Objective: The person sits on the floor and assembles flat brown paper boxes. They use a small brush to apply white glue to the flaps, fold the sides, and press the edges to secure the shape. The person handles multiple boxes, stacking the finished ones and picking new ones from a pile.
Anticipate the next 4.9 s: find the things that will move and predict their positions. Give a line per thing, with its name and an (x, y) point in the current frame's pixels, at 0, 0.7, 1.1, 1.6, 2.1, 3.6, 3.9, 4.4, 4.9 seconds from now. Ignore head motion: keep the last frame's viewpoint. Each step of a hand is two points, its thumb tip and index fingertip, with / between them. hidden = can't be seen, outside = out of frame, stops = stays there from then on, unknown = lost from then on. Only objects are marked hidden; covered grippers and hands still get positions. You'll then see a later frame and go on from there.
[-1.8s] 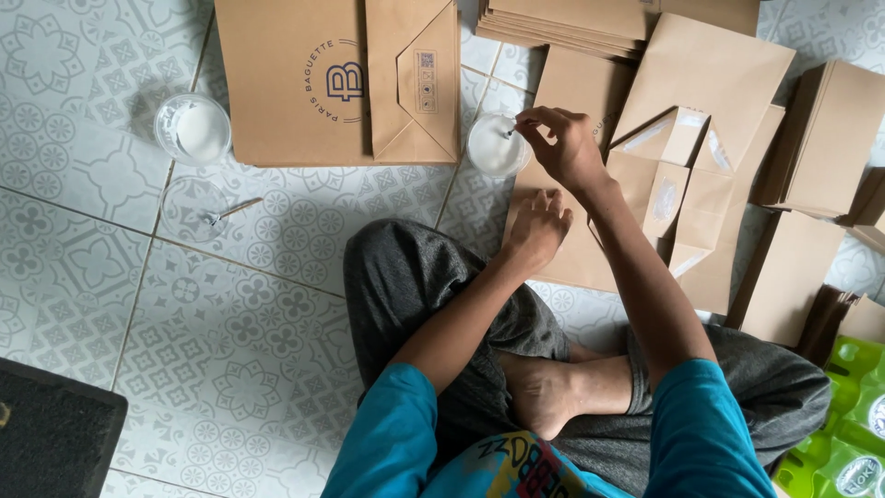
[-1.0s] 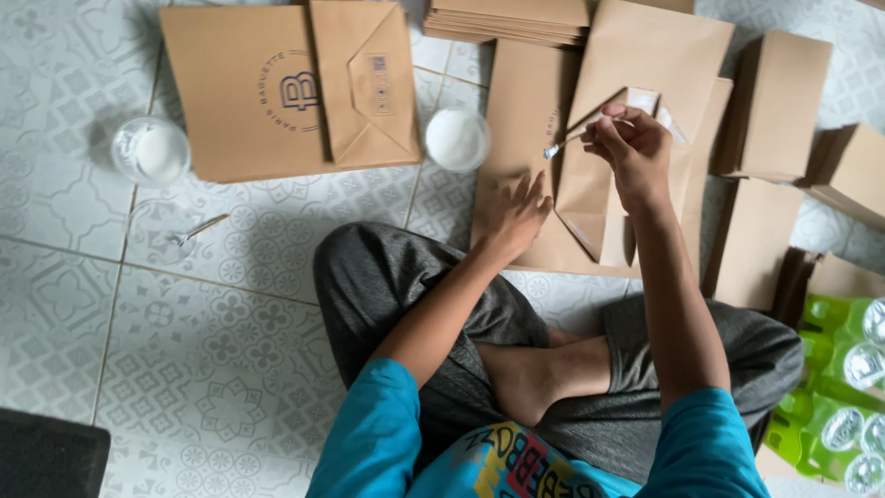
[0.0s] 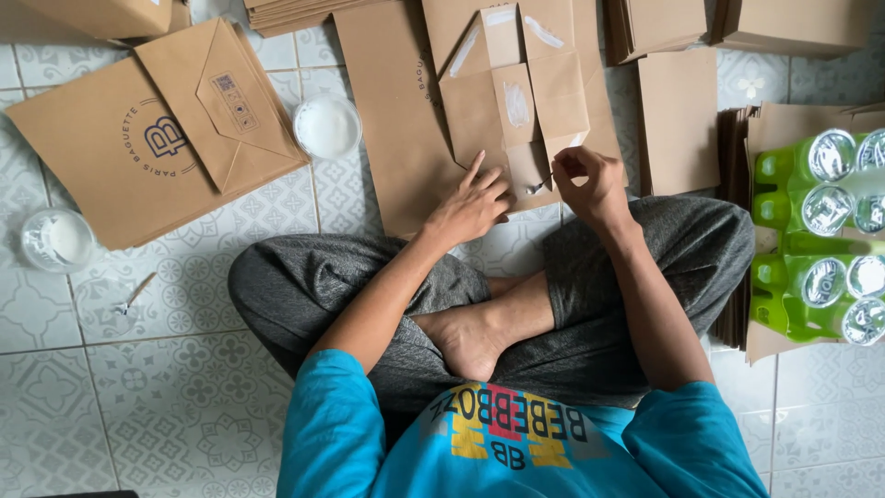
small glue brush: (545, 181) (537, 182) (523, 165) (479, 169) (468, 162) (559, 181) (559, 176) (363, 134) (338, 164)
left hand: (497, 214)/(498, 207) (499, 210)/(506, 202) (476, 174)/(477, 162) (451, 177)/(468, 159) (451, 178)/(468, 159) (504, 209)/(509, 197) (499, 205)/(509, 196) (497, 203)/(505, 205) (490, 188)/(488, 181)
right hand: (555, 166)/(556, 159) (547, 170)/(547, 164) (544, 154)/(545, 144) (489, 156)/(488, 153) (481, 148)/(479, 145) (569, 170)/(570, 162) (572, 166)/(576, 154) (395, 111)/(401, 101) (482, 85)/(479, 49)

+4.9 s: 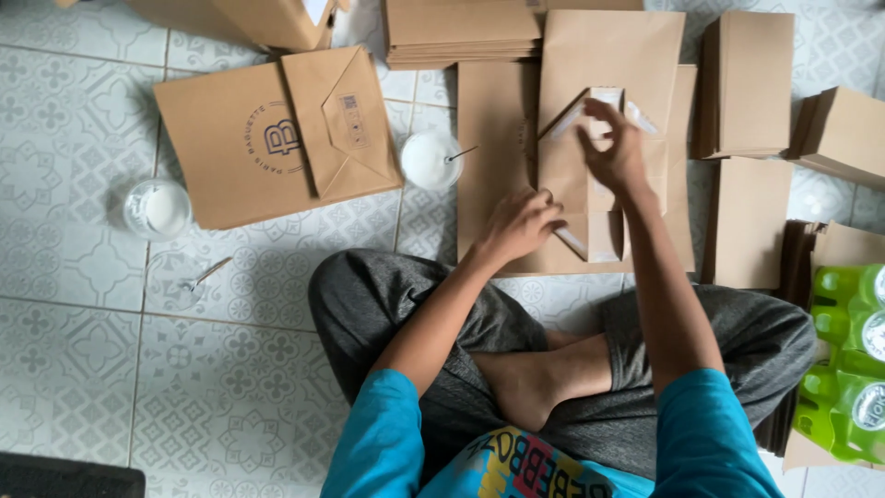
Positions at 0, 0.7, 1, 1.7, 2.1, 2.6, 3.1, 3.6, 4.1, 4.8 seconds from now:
brown paper bag with folded bottom: (608, 127) (599, 157) (601, 160) (590, 161) (595, 158) (599, 148) (592, 154) (603, 151) (609, 142) (615, 133)
left hand: (561, 224)/(560, 217) (521, 196)/(524, 137) (524, 196)/(537, 179) (534, 178)/(526, 181) (546, 201)/(531, 162) (546, 198)/(543, 180) (542, 197)/(554, 182) (522, 271)/(551, 198) (535, 242)/(531, 205) (555, 211)/(565, 182)
right hand: (577, 129)/(583, 97) (610, 199)/(612, 167) (581, 215)/(573, 198) (622, 203)/(613, 184) (597, 196)/(603, 178) (570, 205)/(550, 190) (617, 211)/(581, 199) (614, 218)/(596, 185) (583, 266)/(603, 211) (599, 216)/(607, 179)

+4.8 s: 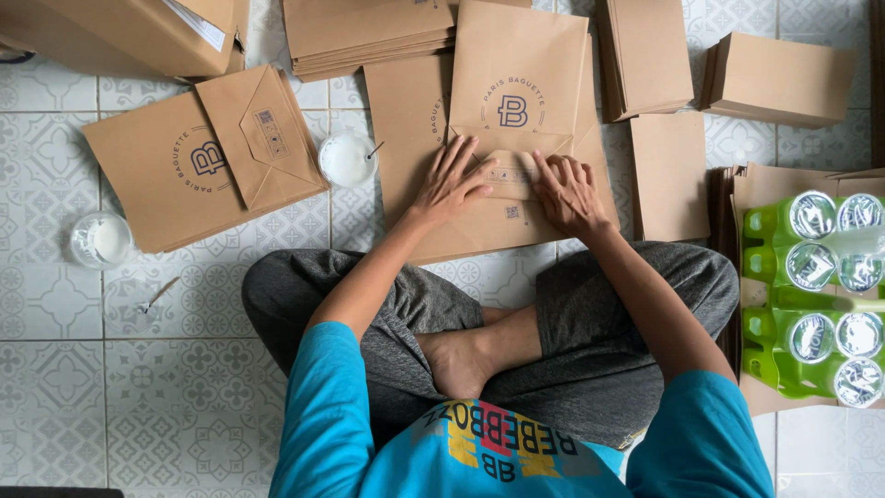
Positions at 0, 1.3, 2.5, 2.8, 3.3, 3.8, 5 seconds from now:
brown paper bag with folded bottom: (516, 102) (521, 107) (494, 114) (489, 114) (473, 114) (468, 113) (476, 117)
left hand: (490, 189)/(496, 159) (461, 183)/(476, 137) (432, 208)/(459, 157) (454, 196)/(459, 181) (484, 201)/(474, 183) (498, 195)/(472, 188) (485, 210)/(480, 176)
right hand: (533, 188)/(533, 151) (507, 194)/(501, 158) (470, 162)/(468, 149) (465, 163)/(464, 140) (485, 170)/(488, 138) (481, 170)/(488, 137) (502, 205)/(477, 173)

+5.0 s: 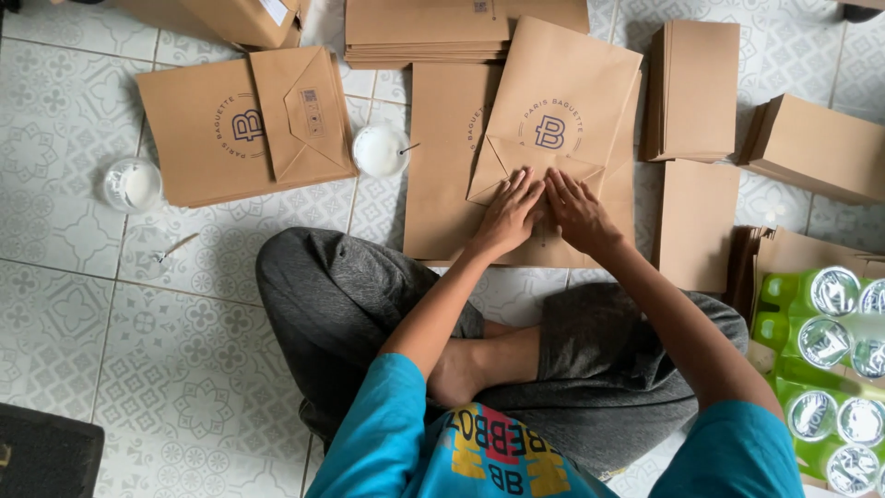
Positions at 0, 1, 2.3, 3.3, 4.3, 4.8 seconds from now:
brown paper bag with folded bottom: (556, 125) (561, 130) (574, 134) (604, 129) (502, 98) (228, 91)
left hand: (543, 218)/(546, 184) (513, 200)/(519, 175) (523, 193)/(516, 162) (562, 204)/(524, 172) (493, 136)/(466, 134) (218, 160)/(132, 172)
right hand: (561, 216)/(546, 180) (525, 231)/(517, 200) (592, 229)/(613, 205) (611, 195)/(664, 186) (571, 187)/(589, 161) (338, 108)/(368, 61)

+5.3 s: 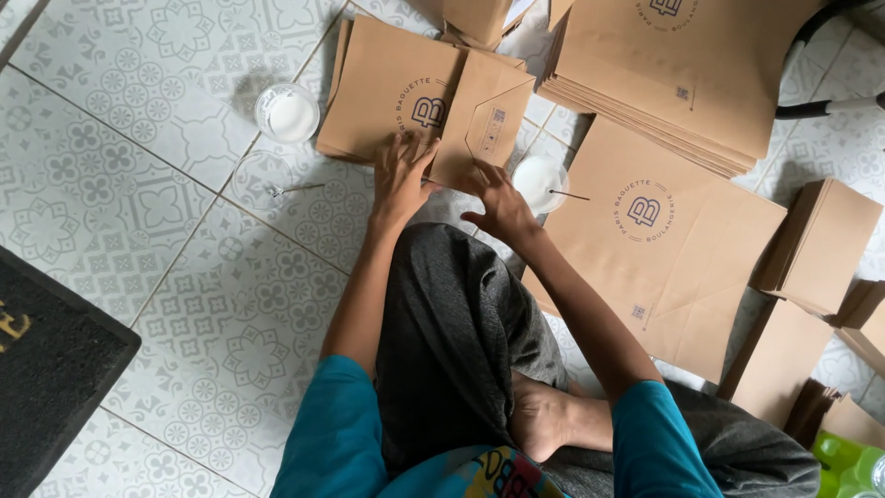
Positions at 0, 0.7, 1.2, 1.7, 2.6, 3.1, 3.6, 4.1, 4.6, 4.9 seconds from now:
brown paper bag with folded bottom: (429, 108) (423, 108) (427, 103) (427, 108) (394, 95) stops
flat unfolded brown paper bag: (657, 249) (657, 249) (657, 249) (657, 249) (657, 249) (643, 239) (675, 260) (673, 271) stops
left hand: (439, 188)/(439, 139) (442, 185)/(455, 150) (476, 138)/(477, 124) (476, 138)/(479, 122) (553, 231)/(538, 226) (555, 244)/(533, 214) (555, 233)/(557, 225) (557, 247)/(559, 227) stops
right hand: (460, 219)/(461, 178) (475, 199)/(468, 168) (482, 193)/(469, 161) (472, 195)/(473, 166) (703, 317)/(718, 296) (692, 293)/(700, 292) (738, 314)/(752, 308) (740, 334)/(755, 320) (735, 330)/(747, 320) (743, 332)/(757, 321)

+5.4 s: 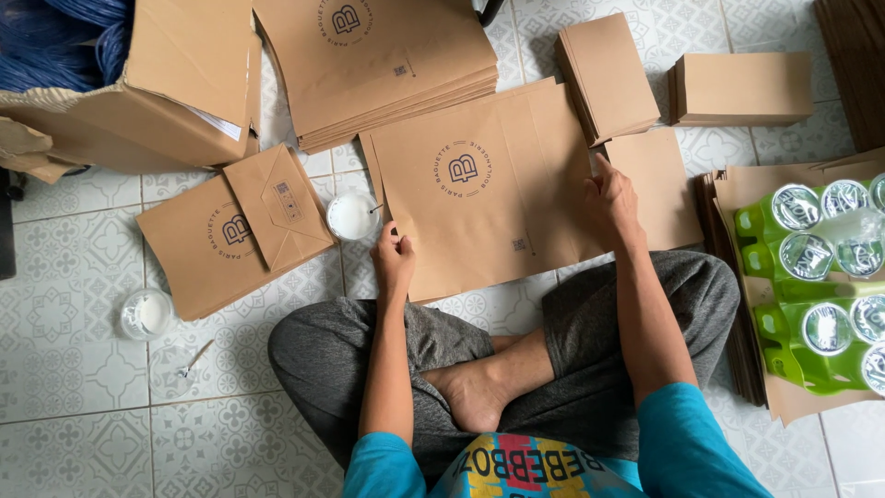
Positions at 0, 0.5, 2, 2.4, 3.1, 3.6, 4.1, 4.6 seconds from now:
flat unfolded brown paper bag: (487, 191) (482, 192) (491, 201) (488, 190) (480, 191) (484, 193) (495, 181) (498, 153)
left hand: (404, 240)/(396, 225) (408, 236)/(403, 221) (388, 228)/(385, 219) (388, 226)/(383, 217) (385, 229)/(381, 219) (399, 223)/(392, 220) (386, 213)/(387, 207) (390, 214)/(369, 236)
right hand: (589, 183)/(598, 155) (586, 183)/(580, 165) (576, 224)/(591, 213) (577, 199)/(606, 196) (581, 160)/(582, 166) (580, 187)/(590, 190) (624, 157)/(625, 191) (621, 169)/(649, 157)

